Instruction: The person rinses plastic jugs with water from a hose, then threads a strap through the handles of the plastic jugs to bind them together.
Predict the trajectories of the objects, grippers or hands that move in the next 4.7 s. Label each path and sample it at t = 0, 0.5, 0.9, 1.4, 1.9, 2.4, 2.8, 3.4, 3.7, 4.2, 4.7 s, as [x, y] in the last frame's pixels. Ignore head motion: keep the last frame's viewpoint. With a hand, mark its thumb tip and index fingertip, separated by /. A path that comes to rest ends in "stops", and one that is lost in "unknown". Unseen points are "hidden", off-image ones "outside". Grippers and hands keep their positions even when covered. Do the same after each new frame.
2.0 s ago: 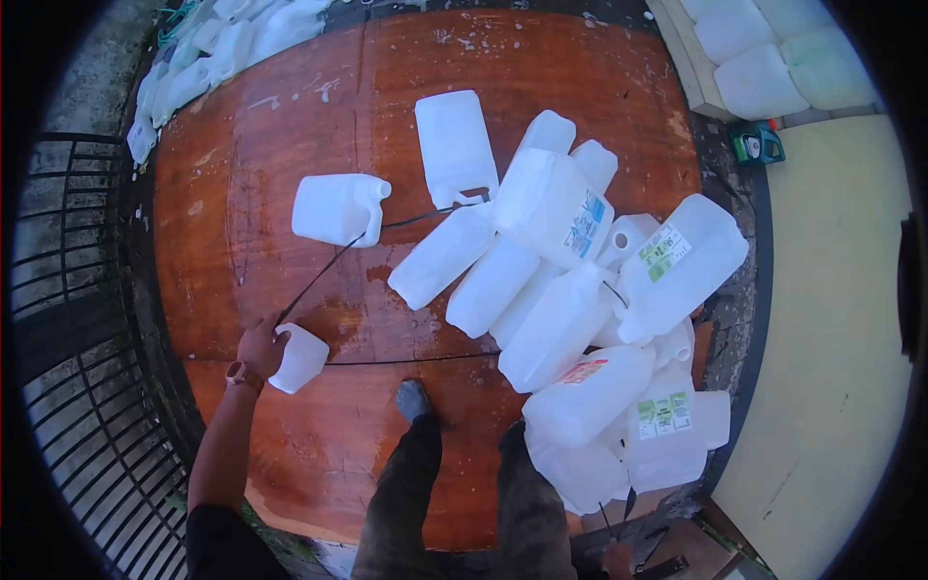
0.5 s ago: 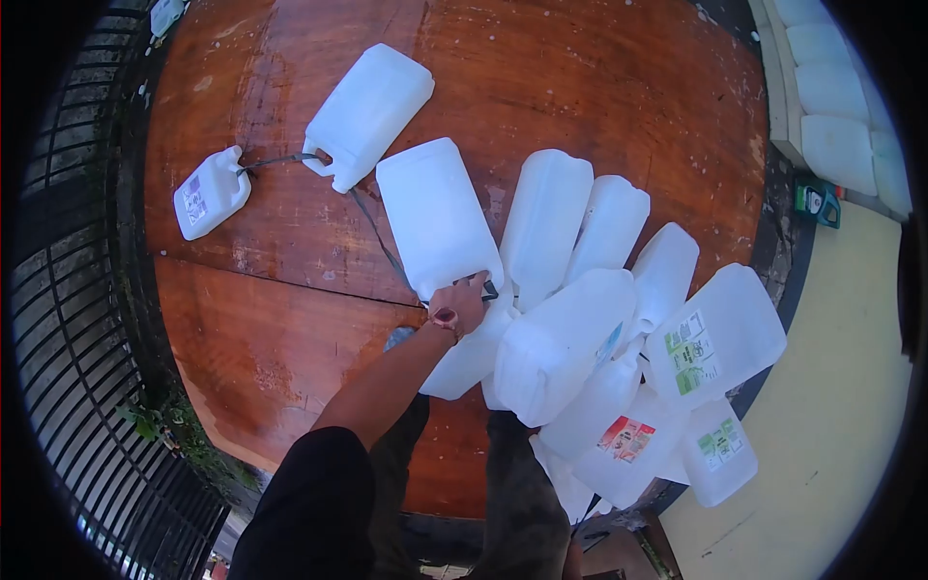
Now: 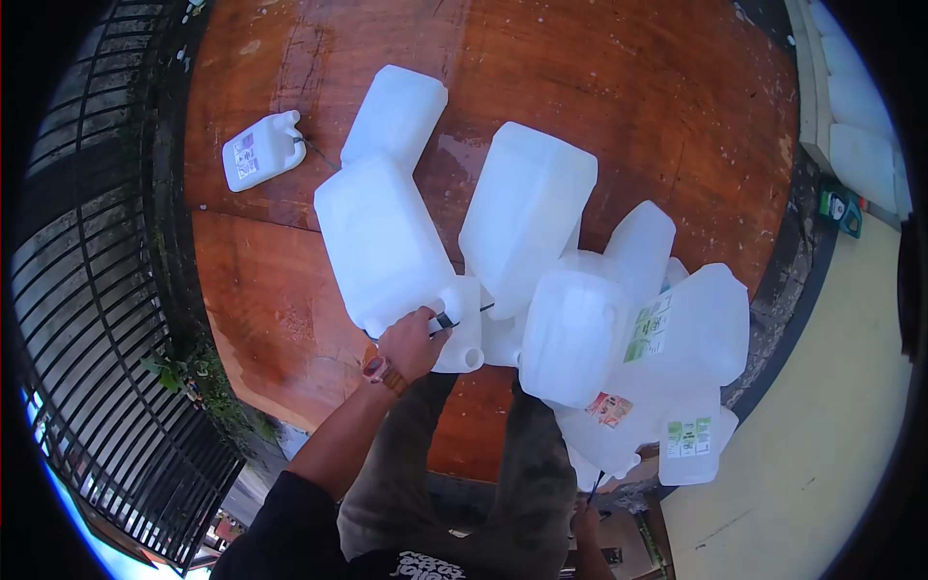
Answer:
bunch of white plastic jugs: [536, 283] [507, 354] [489, 379] [518, 388] [521, 375] [519, 412] [494, 420] [448, 409] [462, 389] [453, 402] [436, 413]
black strap: [442, 320] [382, 425] [332, 454] [313, 372] [301, 367] [343, 467] [344, 474] [340, 460] [354, 455] [331, 470] [339, 454]
left hand: [449, 340]/[431, 322] [371, 490]/[359, 464] [340, 551]/[315, 524] [294, 398]/[284, 383] [286, 424]/[280, 422] [335, 493]/[324, 470] [335, 499]/[324, 477] [323, 486]/[304, 450] [297, 453]/[291, 420] [309, 472]/[302, 449] [283, 456]/[292, 435]
right hand: [584, 499]/[579, 507] [606, 488]/[602, 491] [623, 497]/[619, 499] [610, 495]/[610, 493] [603, 495]/[603, 494] [546, 522]/[561, 508] [331, 521]/[351, 480] [358, 486]/[351, 489] [381, 489]/[383, 478] [329, 508]/[323, 481] [335, 477]/[336, 439]

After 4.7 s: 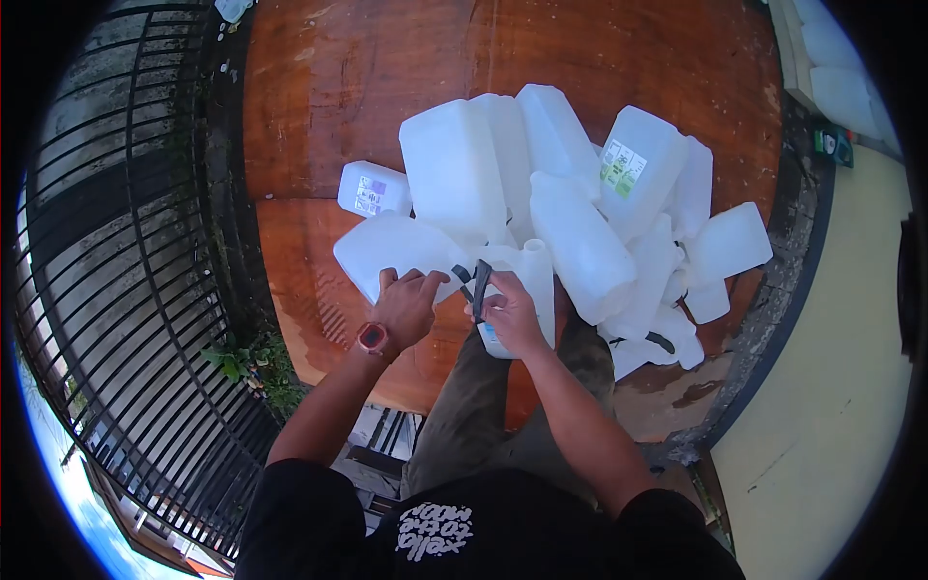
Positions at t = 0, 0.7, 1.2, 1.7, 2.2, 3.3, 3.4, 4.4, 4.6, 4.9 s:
bunch of white plastic jugs: [551, 232] [538, 220] [553, 222] [543, 217] [538, 213] [514, 234] [511, 237] [533, 246] [528, 247] [543, 236]
black strap: [478, 286] [491, 249] [509, 273] [446, 230] [420, 250] [422, 262] [417, 266] [438, 266] [470, 276] [505, 289]
left hand: [425, 304]/[439, 277] [467, 260]/[458, 236] [480, 259]/[476, 249] [453, 228]/[419, 213] [349, 196]/[339, 189] [434, 369]/[404, 308] [442, 370]/[413, 309] [423, 302]/[416, 276] [419, 297]/[423, 281] [449, 314]/[471, 314]
right hand: [475, 305]/[476, 274] [526, 248]/[539, 243] [531, 273]/[542, 263] [461, 282]/[474, 258] [523, 287]/[525, 275] [457, 316]/[440, 307] [456, 321]/[440, 311] [470, 285]/[470, 279] [487, 266]/[484, 264] [512, 279]/[502, 277]

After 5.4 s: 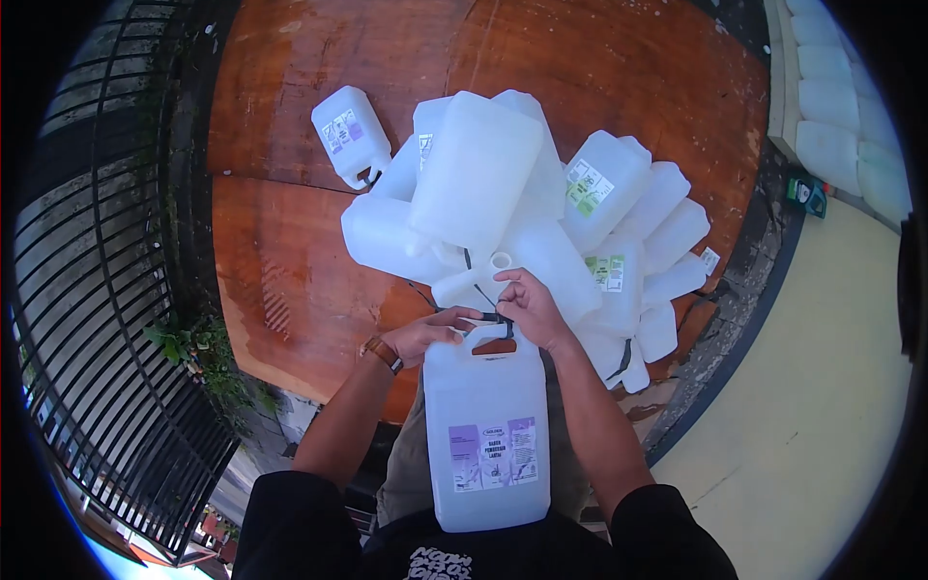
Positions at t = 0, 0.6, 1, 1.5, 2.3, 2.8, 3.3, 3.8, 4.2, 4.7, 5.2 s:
bunch of white plastic jugs: [522, 254] [516, 246] [538, 251] [560, 282] [554, 283] [558, 290] [561, 279] [558, 259] [548, 254] [517, 249] [579, 263]
black strap: [490, 307] [530, 321] [529, 313] [507, 320] [482, 337] [489, 354] [510, 332] [472, 329] [433, 364] [470, 320] [442, 281]
left hand: [461, 338]/[478, 318] [477, 355]/[503, 334] [457, 353]/[476, 321] [420, 340]/[415, 307] [356, 340]/[355, 320] [441, 348]/[459, 297] [394, 337]/[385, 290] [397, 284]/[366, 258] [428, 303]/[464, 309] [431, 337]/[440, 360] [444, 298]/[447, 296]
right hand: [501, 309]/[497, 288] [547, 360]/[558, 345] [552, 363]/[556, 349] [511, 384]/[505, 355] [548, 416]/[533, 392] [524, 443]/[518, 423] [543, 403]/[560, 397] [486, 448]/[497, 439] [472, 455]/[463, 444] [494, 334]/[506, 302] [437, 354]/[465, 315]

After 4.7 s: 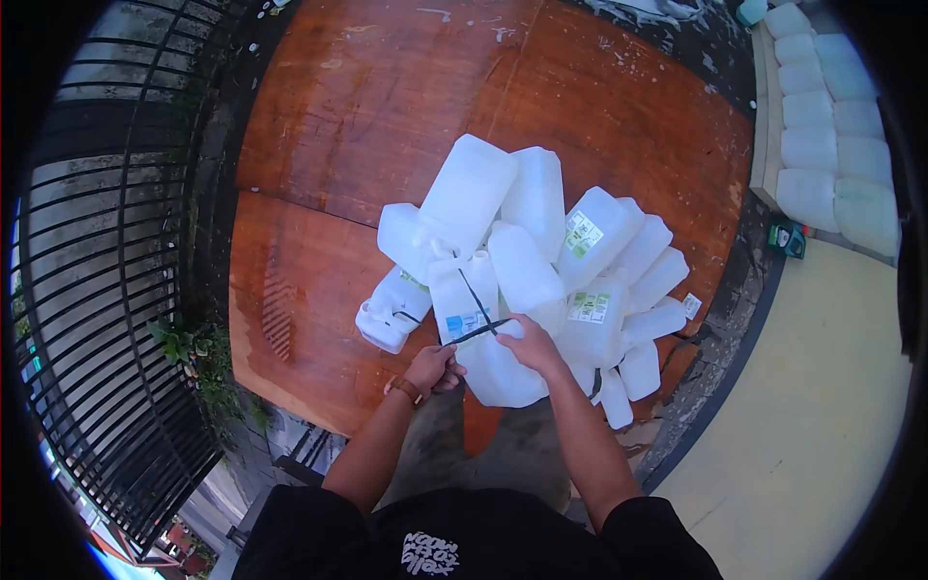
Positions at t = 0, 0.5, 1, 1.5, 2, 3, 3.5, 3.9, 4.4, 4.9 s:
bunch of white plastic jugs: [522, 275] [569, 288] [571, 303] [598, 303] [714, 429] [669, 531] [663, 511] [633, 500] [647, 516] [631, 489]
black strap: [481, 329] [463, 294] [446, 289] [474, 324] [788, 526] hidden [754, 562] hidden [774, 528] [730, 523]
left hand: [449, 341]/[454, 360] [462, 310]/[463, 310] [436, 312]/[440, 303] [420, 319]/[419, 315] [392, 326]/[380, 303] [756, 528]/[748, 520] outside outside [369, 510]/[365, 500] [405, 499]/[397, 488]
right hand: [500, 341]/[510, 318] [458, 346]/[480, 321] [603, 391]/[614, 382] [659, 389]/[657, 393] unknown

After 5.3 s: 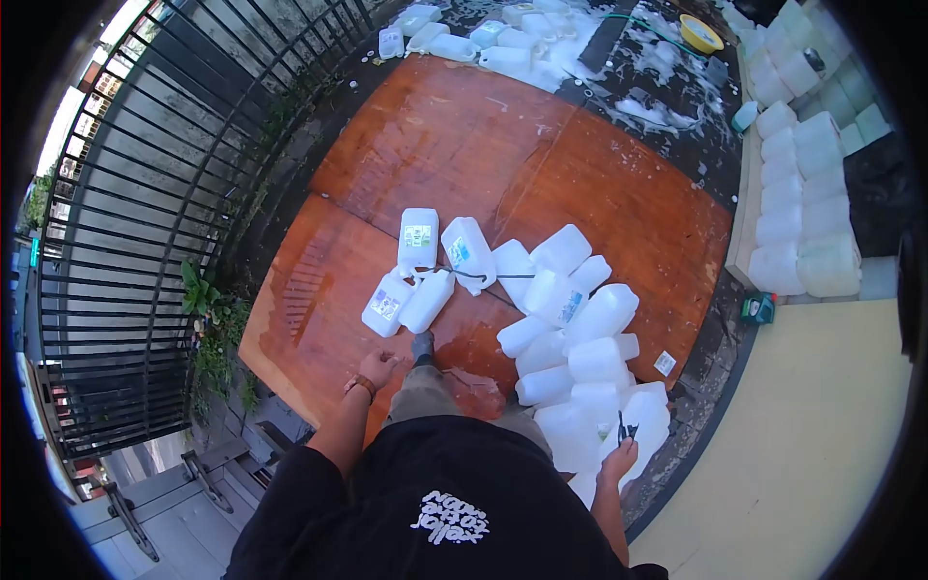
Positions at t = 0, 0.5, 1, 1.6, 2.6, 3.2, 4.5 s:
bunch of white plastic jugs: [558, 333] [526, 295] [519, 284] [491, 271] [513, 297] [535, 333] [568, 332]
black strap: [625, 431] [561, 391] [463, 265] [452, 271] [476, 300] [488, 306] [529, 353]
left hand: [396, 359]/[392, 354] [344, 311]/[343, 311] [430, 264]/[428, 258] [441, 272]/[436, 271] [464, 301]/[455, 293] [484, 315]/[466, 310] [511, 356]/[517, 358]
right hand: [630, 437]/[622, 441] [569, 389]/[568, 395] [481, 324]/[481, 330] [475, 279]/[485, 275] [502, 334]/[522, 327] [489, 322]/[511, 313] [538, 369]/[536, 356]

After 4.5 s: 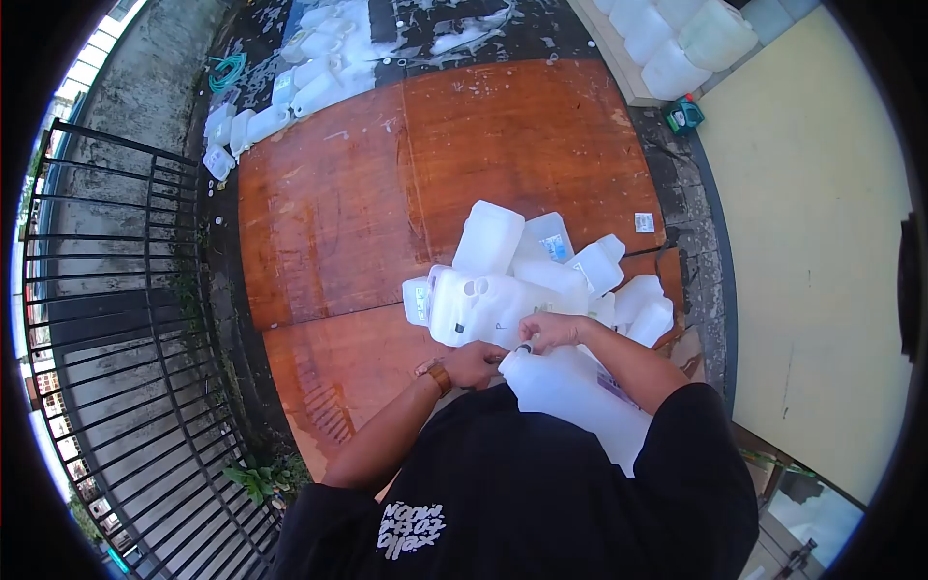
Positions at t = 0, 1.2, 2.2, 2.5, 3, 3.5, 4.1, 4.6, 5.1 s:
bunch of white plastic jugs: [536, 304] [512, 313] [490, 325] [493, 329] [520, 328] [537, 348] [541, 318] [534, 308] [573, 358]
black strap: [519, 348] [470, 350] [450, 357] [362, 355] [393, 329] [404, 356] [421, 348] [420, 348] [709, 504]
left hand: [506, 364]/[513, 359] [464, 364]/[465, 362] [467, 373]/[471, 372] [373, 360]/[374, 355] [353, 375]/[349, 369] [383, 409]/[376, 391] [417, 412]/[407, 401] [420, 414]/[405, 404] [565, 431]/[572, 416]
right hand: [538, 353]/[527, 343] [523, 369]/[505, 340] [457, 342]/[452, 335] [501, 284]/[503, 272] [580, 459]/[585, 454] [543, 543]/[548, 539] [558, 420]/[559, 419] [576, 407]/[573, 412] [747, 554]/[743, 550]

